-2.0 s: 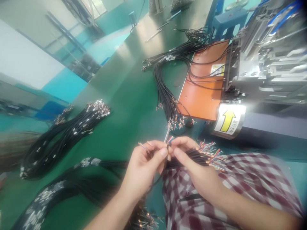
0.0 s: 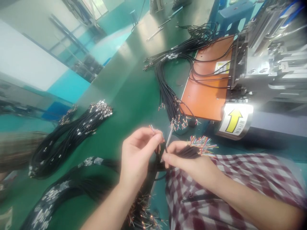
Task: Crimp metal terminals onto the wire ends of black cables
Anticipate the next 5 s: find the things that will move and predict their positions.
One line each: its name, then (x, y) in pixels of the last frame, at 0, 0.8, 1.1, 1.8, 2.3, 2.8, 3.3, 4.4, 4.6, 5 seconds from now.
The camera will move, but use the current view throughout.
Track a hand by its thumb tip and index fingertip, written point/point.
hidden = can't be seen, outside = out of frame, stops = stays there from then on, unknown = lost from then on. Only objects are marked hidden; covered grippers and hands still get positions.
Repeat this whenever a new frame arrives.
bundle of black cables with white labels: (105, 163) (103, 160) (104, 161) (105, 160) (105, 160) (109, 160) (110, 160) (105, 157) (106, 156) (108, 155)
left hand: (162, 136)/(158, 137) (158, 131)/(156, 132) (161, 133)/(160, 139) (160, 134)/(156, 142) (162, 133)/(161, 138) (188, 150)/(186, 148) (174, 140)/(173, 141) (171, 139)/(164, 144) (172, 140)/(168, 145) (172, 142)/(169, 151)
right hand: (163, 156)/(169, 166) (161, 151)/(170, 161) (162, 152)/(170, 161) (162, 157)/(170, 163) (162, 157)/(170, 164) (164, 168)/(171, 160) unknown

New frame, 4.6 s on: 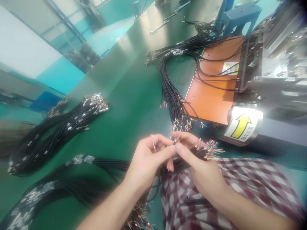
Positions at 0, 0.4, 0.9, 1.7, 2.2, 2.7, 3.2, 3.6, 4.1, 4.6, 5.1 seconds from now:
bundle of black cables with white labels: (98, 162) (100, 160) (103, 159) (106, 158) (107, 157) (105, 158) (105, 158) (104, 158) (104, 158) (112, 158) (113, 157)
left hand: (179, 146)/(174, 151) (178, 147)/(174, 157) (176, 145)/(171, 156) (177, 147)/(170, 157) (176, 147)/(170, 156) (176, 146)/(171, 155) (177, 147)/(171, 155) (177, 147)/(170, 156) (175, 145)/(169, 154) (182, 149)/(176, 158) (180, 148)/(175, 156)
right hand: (175, 143)/(174, 137) (177, 140)/(177, 142) (179, 139)/(176, 144) (182, 147)/(175, 140) (181, 147)/(175, 140) (181, 147)/(177, 139) (181, 148)/(176, 139) (182, 149)/(176, 140) (182, 149)/(177, 136) (180, 143)/(181, 148) (182, 141)/(185, 149)

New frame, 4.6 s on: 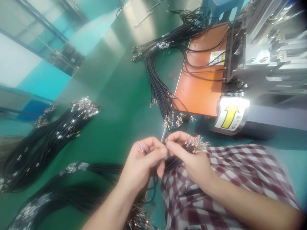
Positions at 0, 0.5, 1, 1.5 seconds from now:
left hand: (170, 148)/(164, 158) (168, 147)/(164, 156) (168, 146)/(168, 153) (171, 149)/(166, 156)

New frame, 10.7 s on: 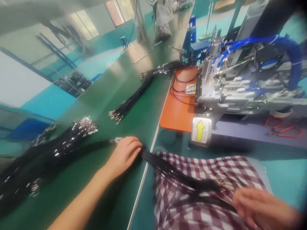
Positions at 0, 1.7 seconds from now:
bundle of black cables with white labels: (132, 147) (130, 171)
left hand: (140, 148)/(143, 146) (121, 176)/(123, 181)
right hand: (230, 195)/(233, 208) (180, 192)/(169, 185)

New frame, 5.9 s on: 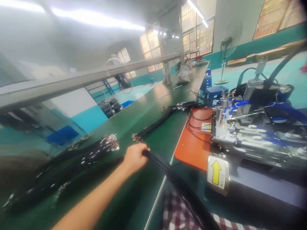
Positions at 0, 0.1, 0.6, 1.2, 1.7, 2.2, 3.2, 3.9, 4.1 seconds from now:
bundle of black cables with white labels: (146, 153) (142, 123) (146, 129) (149, 132) (150, 129) stops
single black cable: hidden hidden hidden hidden hidden (198, 160) (202, 151) stops
left hand: (146, 151)/(145, 155) (145, 126)/(143, 127) (161, 173)/(158, 160) (162, 184)/(160, 169) (191, 181)/(196, 182) (196, 160)/(197, 163) (204, 151)/(201, 156) (205, 153)/(202, 157) (205, 153)/(203, 159)

